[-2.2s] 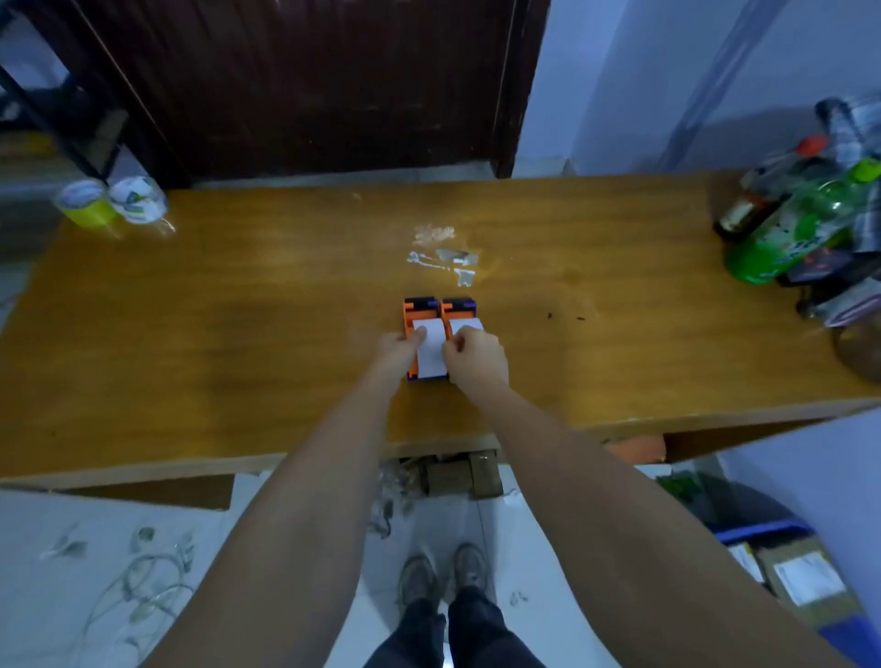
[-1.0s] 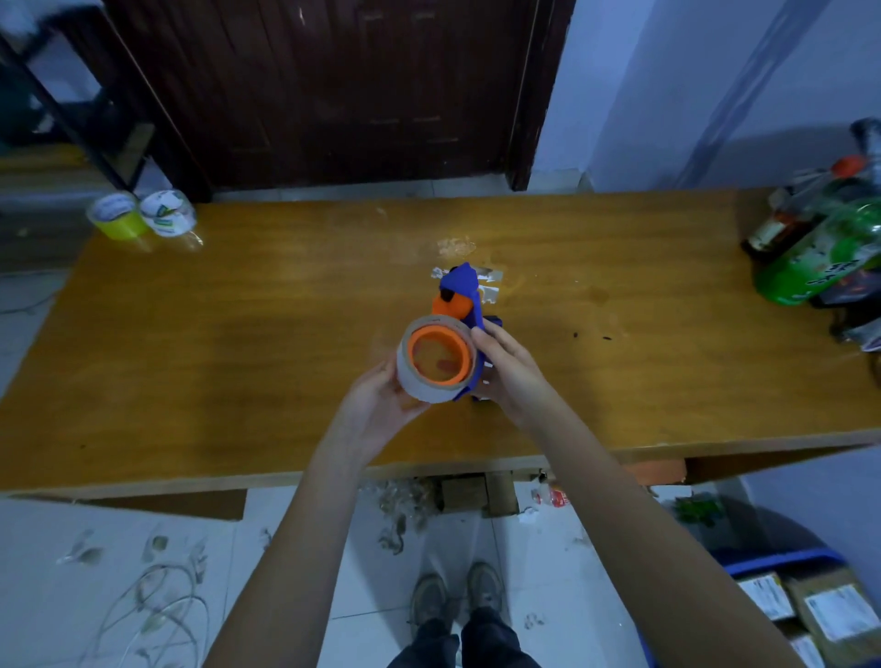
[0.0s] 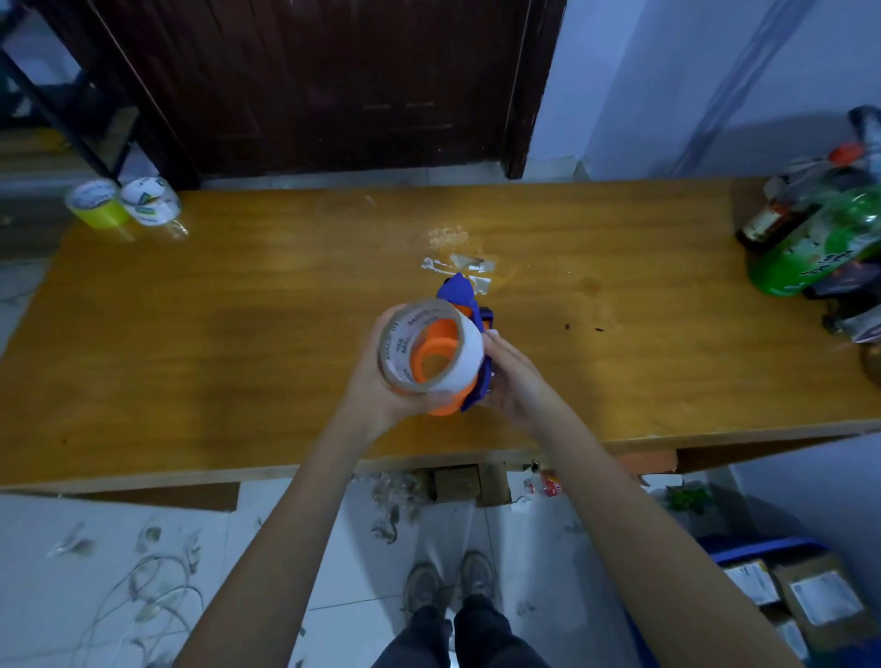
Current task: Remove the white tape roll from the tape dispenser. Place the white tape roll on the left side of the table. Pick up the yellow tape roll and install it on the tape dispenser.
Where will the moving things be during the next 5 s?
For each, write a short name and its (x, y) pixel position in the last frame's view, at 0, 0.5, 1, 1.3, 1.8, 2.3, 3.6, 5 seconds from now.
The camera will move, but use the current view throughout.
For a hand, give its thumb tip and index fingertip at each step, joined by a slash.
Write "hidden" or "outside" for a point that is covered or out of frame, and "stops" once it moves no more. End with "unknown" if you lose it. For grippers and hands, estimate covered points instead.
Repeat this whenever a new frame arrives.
orange and blue tape dispenser: (458, 337) (437, 339) (417, 358) stops
white tape roll with grey core: (429, 348) (378, 322) (404, 342) (404, 344) (391, 350) (268, 358) (29, 269) (92, 238)
yellow tape roll: (96, 204) (96, 204) (96, 204) (96, 204) (96, 204) (96, 204) (96, 204) (19, 174)
left hand: (460, 398)/(420, 307) (417, 353)/(360, 302) (428, 379)/(389, 314) (427, 383)/(393, 318) (422, 383)/(385, 323) (229, 369)/(239, 365) outside/(1, 272) (41, 191)/(28, 199)
right hand: (474, 338)/(456, 336) (459, 329)/(440, 336) (417, 378)/(424, 373) (438, 375)/(432, 372) (422, 345)/(422, 357) (291, 344)/(302, 344) (32, 257)/(62, 267) (102, 230)/(112, 244)

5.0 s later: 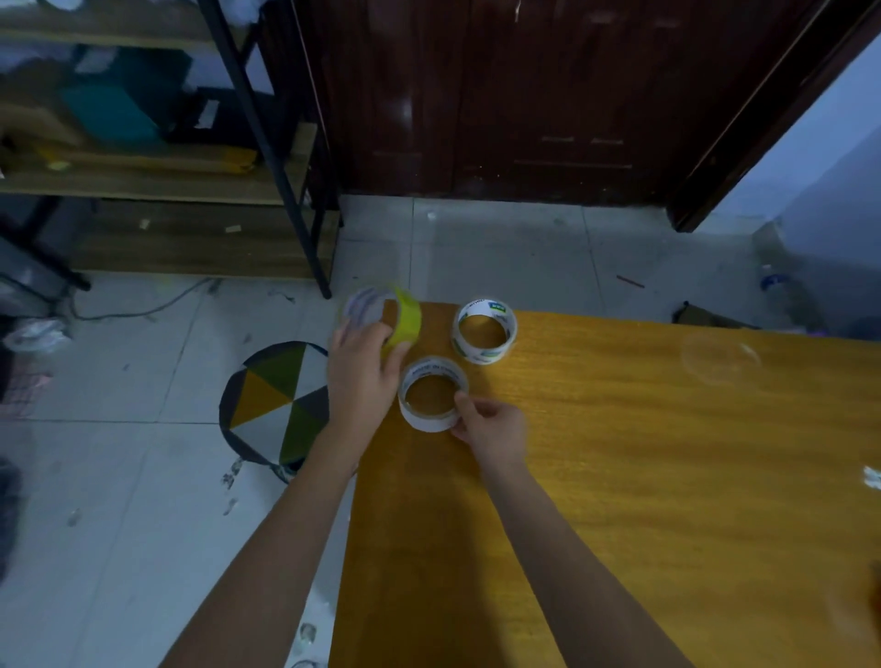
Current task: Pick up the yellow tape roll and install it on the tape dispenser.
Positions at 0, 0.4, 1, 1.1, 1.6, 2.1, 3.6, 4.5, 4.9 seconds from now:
white tape roll with grey core: (434, 394) (436, 390) (421, 350) (421, 342) stops
yellow tape roll: (383, 317) (371, 427) (395, 478) (392, 469) (447, 437) (662, 529) outside outside outside
left hand: (404, 342)/(391, 354) (398, 462)/(383, 470) (419, 516)/(410, 527) (414, 507)/(407, 516) (431, 486)/(442, 485) (617, 524)/(601, 486) outside outside outside
right hand: (459, 392)/(457, 404) (422, 467)/(425, 418) (398, 421)/(410, 368) (398, 412)/(408, 361) (471, 463)/(482, 441) (694, 572)/(673, 542) outside outside outside

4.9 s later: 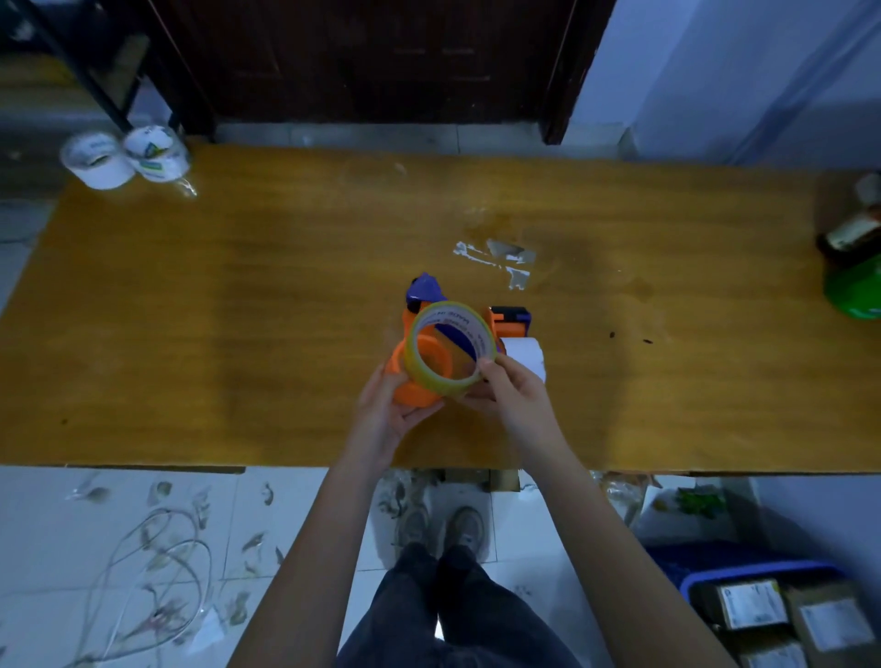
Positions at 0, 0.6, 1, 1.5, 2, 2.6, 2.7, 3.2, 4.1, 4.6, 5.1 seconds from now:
orange and blue tape dispenser: (425, 342) (435, 322) (441, 316) (444, 313) (456, 312) (486, 321) (489, 320) (464, 337) (456, 334) (451, 345) (458, 356)
yellow tape roll: (450, 347) (444, 342) (440, 344) (431, 345) (438, 342) (460, 327) (463, 326) (465, 358) (472, 389) (471, 422) (486, 434)
left hand: (411, 369)/(415, 350) (408, 364)/(421, 332) (373, 330)/(421, 330) (407, 332)/(402, 316) (424, 314)/(435, 313) (472, 363)/(449, 295) (468, 355)/(455, 316) (468, 338)/(459, 344) (401, 229)/(399, 236) (415, 203)/(410, 209) (439, 206)/(442, 197)
right hand: (480, 358)/(463, 364) (476, 349)/(458, 352) (472, 350)/(454, 343) (493, 346)/(473, 388) (460, 287)/(450, 310) (487, 311)/(455, 316) (487, 313)/(452, 318) (457, 366)/(438, 352) (456, 396)/(430, 380) (459, 421)/(438, 401) (456, 428)/(442, 419)

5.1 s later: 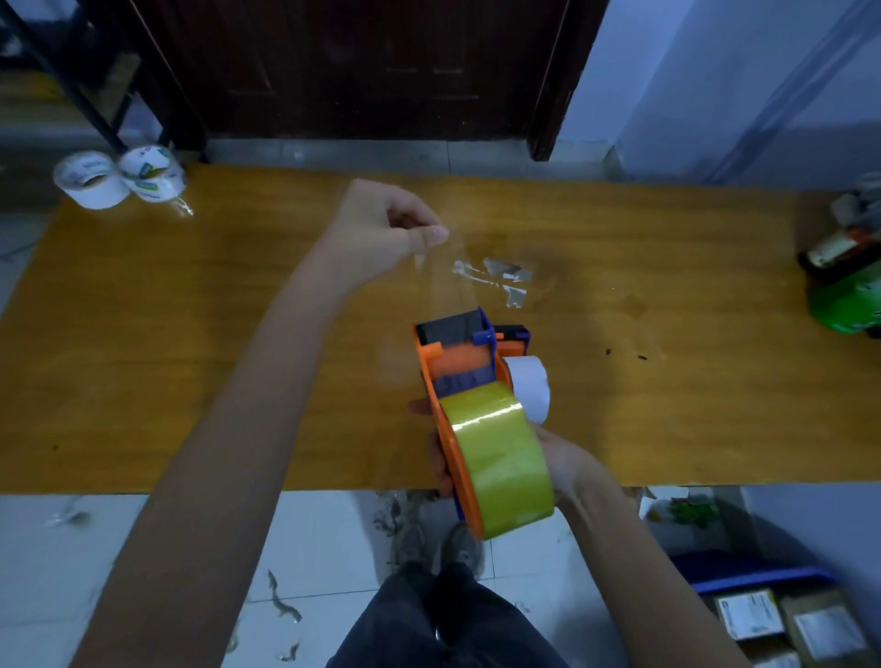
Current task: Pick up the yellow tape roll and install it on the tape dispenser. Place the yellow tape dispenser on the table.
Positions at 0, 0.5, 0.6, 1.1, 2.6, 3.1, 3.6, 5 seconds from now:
orange and blue tape dispenser: (463, 379) (455, 359) (456, 354) (435, 340) hidden (473, 308) (464, 315) (432, 366)
yellow tape roll: (496, 459) (487, 434) (489, 430) (462, 403) hidden (516, 357) (499, 364) (434, 411)
left hand: (446, 234)/(448, 226) (419, 184)/(420, 188) (421, 187)/(421, 193) (418, 206)/(417, 214) (442, 306)/(447, 296) (447, 344)/(457, 326) (438, 352)/(443, 341) (423, 378)/(398, 373)
right hand: (464, 452)/(453, 445) (472, 436)/(472, 415) (476, 428)/(469, 409) (435, 352)/(435, 349) unknown

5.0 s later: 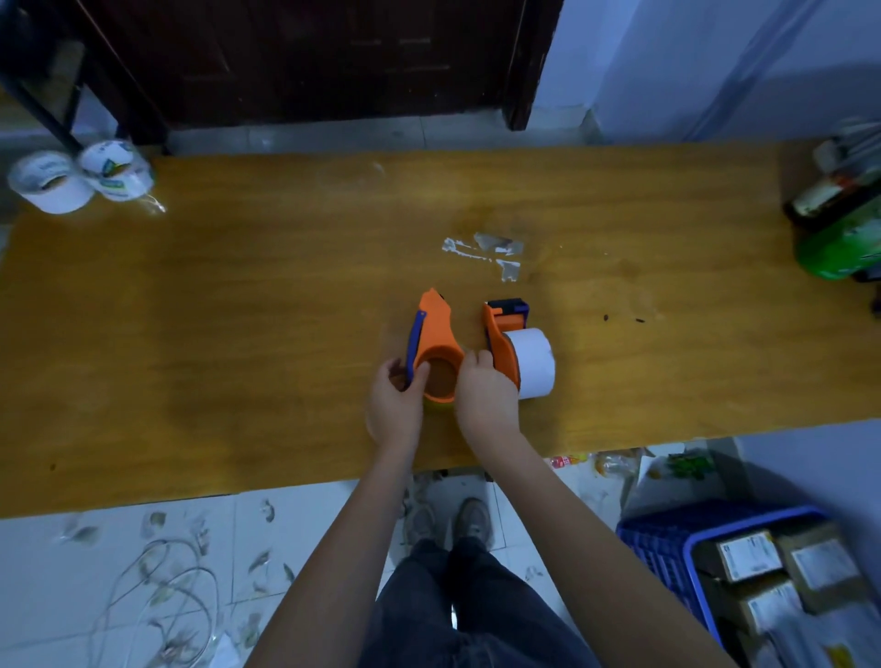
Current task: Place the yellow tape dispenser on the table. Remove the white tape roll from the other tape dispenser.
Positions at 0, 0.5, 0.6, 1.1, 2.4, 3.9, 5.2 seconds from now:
orange and blue tape dispenser: (507, 339) (520, 331) (520, 331) (526, 328) (579, 296) (544, 315) (506, 343)
white tape roll with green core: (531, 362) (597, 372) (604, 366) (637, 349) (799, 303) (780, 257) (704, 333)
left hand: (426, 360)/(399, 357) (536, 351)/(500, 330) (551, 351)/(500, 330) (553, 359)/(493, 330) (597, 376)/(550, 293) (546, 315)/(480, 285) (562, 392)/(516, 324)
right hand: (469, 374)/(468, 352) (574, 344)/(559, 336) (572, 344)/(550, 349) (556, 344)/(537, 358) (609, 317)/(590, 297) (581, 320)/(558, 311) (580, 352)/(562, 349)

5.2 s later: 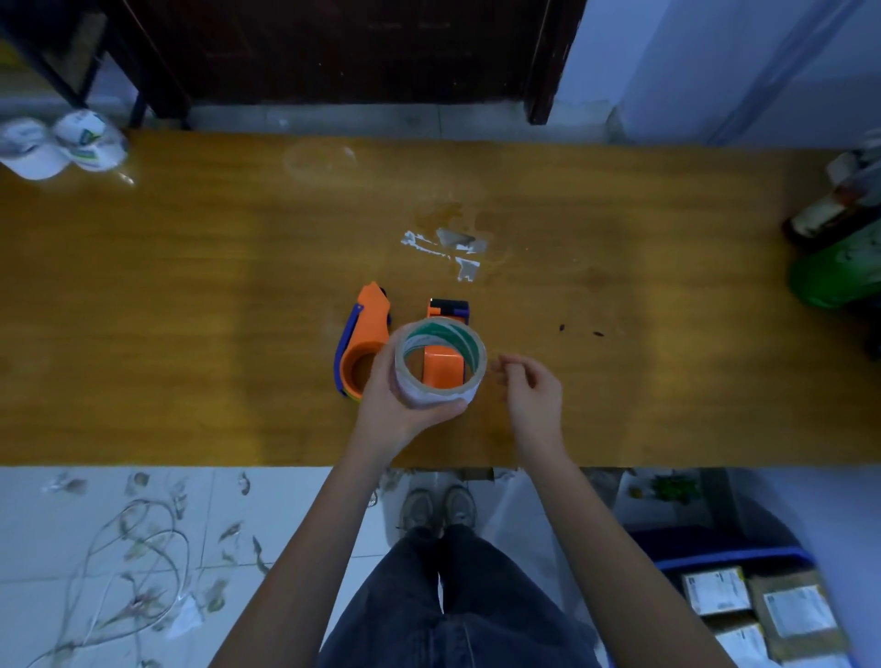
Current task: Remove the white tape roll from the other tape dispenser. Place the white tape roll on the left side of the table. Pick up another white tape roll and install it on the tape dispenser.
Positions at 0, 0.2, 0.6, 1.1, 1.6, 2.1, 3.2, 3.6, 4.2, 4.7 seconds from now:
white tape roll with green core: (440, 361) (415, 356) (321, 366) (41, 408) outside outside (5, 189) (24, 180) outside outside
white tape roll with green logos: (91, 140) (91, 140) (91, 140) (91, 140) (91, 140) (91, 140) (90, 139) (84, 98) (98, 151) (77, 212)
left hand: (467, 402)/(430, 326) (450, 397)/(399, 320) (277, 381)/(286, 358) (7, 416)/(38, 398) outside outside (40, 257)/(37, 219) (56, 251)/(51, 211) (14, 145)/(26, 134) (15, 207)/(40, 196)
right hand: (513, 362)/(496, 356) (462, 343)/(455, 342) (368, 350)/(360, 338) (113, 382)/(109, 374) outside (13, 211)/(31, 207) (76, 158)/(81, 143) (78, 122)/(73, 114) (97, 193)/(79, 173) (71, 208)/(114, 195)

